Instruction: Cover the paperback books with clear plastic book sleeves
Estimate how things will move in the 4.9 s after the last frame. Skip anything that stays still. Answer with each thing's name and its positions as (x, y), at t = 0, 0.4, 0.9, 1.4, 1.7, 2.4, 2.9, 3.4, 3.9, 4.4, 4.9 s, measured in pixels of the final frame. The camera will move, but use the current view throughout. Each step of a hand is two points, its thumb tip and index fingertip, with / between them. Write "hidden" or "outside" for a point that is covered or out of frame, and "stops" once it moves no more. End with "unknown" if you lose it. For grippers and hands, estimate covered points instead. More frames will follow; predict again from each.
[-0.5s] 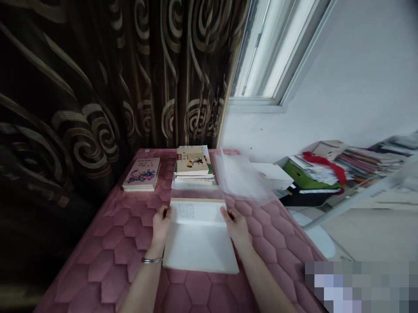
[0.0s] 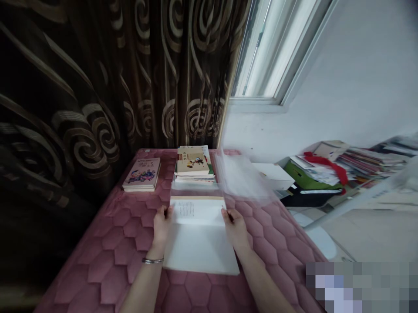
left hand: (171, 207)/(169, 215) (172, 208)/(170, 214) (171, 209)/(171, 214) (173, 211)/(169, 220) (172, 210)/(170, 218) (174, 213)/(166, 211) (175, 213)/(172, 206) (177, 211)/(175, 213) (178, 211)/(176, 214) (176, 214)/(176, 216) (178, 216)/(177, 215)

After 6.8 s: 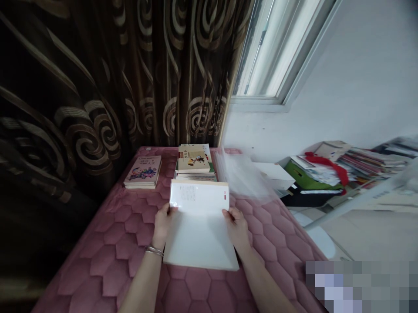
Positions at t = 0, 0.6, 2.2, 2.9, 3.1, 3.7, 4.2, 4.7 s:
tan paperback book in a clear plastic sleeve: (200, 223) (200, 224) (205, 255) (203, 251) stops
left hand: (176, 208)/(176, 210) (175, 206)/(175, 210) (171, 275)/(166, 249) (206, 245)/(199, 225) (205, 243)/(199, 224) (192, 215)/(191, 205) (186, 213)/(187, 204) (177, 211)/(175, 203)
right hand: (224, 210)/(223, 213) (223, 209)/(221, 212) (225, 224)/(231, 236) (224, 225)/(219, 222) (222, 228)/(218, 227) (210, 236)/(208, 229) (187, 216)/(188, 203) (207, 215)/(216, 204)

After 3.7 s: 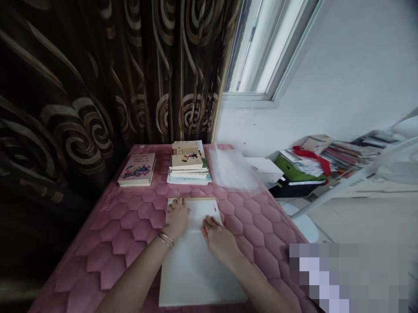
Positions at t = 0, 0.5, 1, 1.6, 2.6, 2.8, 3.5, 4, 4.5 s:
left hand: (186, 210)/(185, 200) (180, 208)/(182, 200) (171, 207)/(169, 199) (169, 207)/(168, 200) (196, 213)/(195, 200) (196, 213)/(195, 200) (180, 233)/(179, 219) (178, 236)/(174, 222) (177, 236)/(174, 222)
right hand: (204, 228)/(202, 222) (181, 210)/(182, 199) (201, 208)/(209, 198) (201, 206)/(211, 198) (198, 206)/(206, 197) (201, 206)/(210, 197) (194, 212)/(196, 203) (165, 216)/(176, 204) unknown

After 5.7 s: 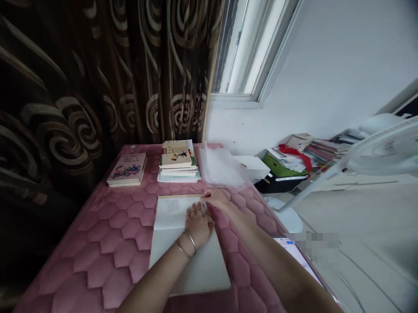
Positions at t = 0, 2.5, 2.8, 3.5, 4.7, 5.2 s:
tan paperback book in a clear plastic sleeve: (186, 239) (186, 236) (184, 225) (183, 211) (184, 226) (183, 226)
left hand: (212, 223)/(207, 210) (161, 205)/(160, 203) (160, 197)/(157, 193) (159, 190)/(158, 188) (183, 259)/(188, 233) (156, 256)/(176, 236)
right hand: (202, 200)/(204, 201) (204, 200)/(205, 201) (203, 193)/(204, 192) unknown

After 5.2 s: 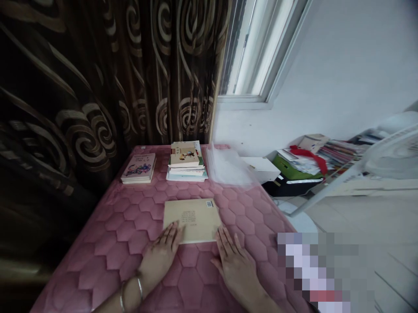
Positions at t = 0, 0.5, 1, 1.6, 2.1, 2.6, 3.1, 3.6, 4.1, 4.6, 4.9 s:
tan paperback book in a clear plastic sleeve: (191, 220) (192, 220) (194, 211) (192, 203) stops
left hand: (166, 246)/(185, 228) (177, 243)/(186, 228) (174, 221)/(181, 213) (178, 198)/(175, 197) (173, 202)/(173, 193) (178, 209)/(184, 198) (190, 218)/(188, 201) (184, 209)/(188, 197) (184, 201)/(186, 190) (171, 235)/(179, 223) (181, 231)/(186, 229)
right hand: (215, 255)/(215, 233) (205, 245)/(207, 228) (197, 222)/(189, 214) (200, 196)/(198, 196) unknown

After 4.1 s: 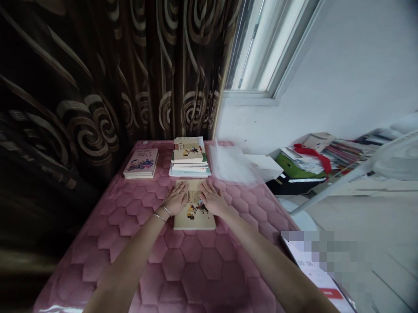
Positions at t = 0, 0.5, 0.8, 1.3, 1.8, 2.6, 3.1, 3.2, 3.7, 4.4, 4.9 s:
left hand: (187, 197)/(188, 186) (174, 231)/(182, 219) (184, 227)/(188, 225) (180, 228)/(181, 231) (178, 229)/(179, 233) (177, 213)/(174, 209) (183, 217)/(178, 210) (185, 225)/(177, 210) (177, 231)/(178, 211) (185, 212)/(182, 208) (174, 186)/(170, 187)
right hand: (201, 195)/(200, 186) (222, 215)/(213, 206) (185, 232)/(184, 229) (205, 227)/(201, 228) (215, 227)/(209, 228) (208, 214)/(208, 216) (199, 184)/(200, 180) (198, 182)/(199, 180) (200, 182)/(199, 182) (197, 181)/(199, 184) unknown

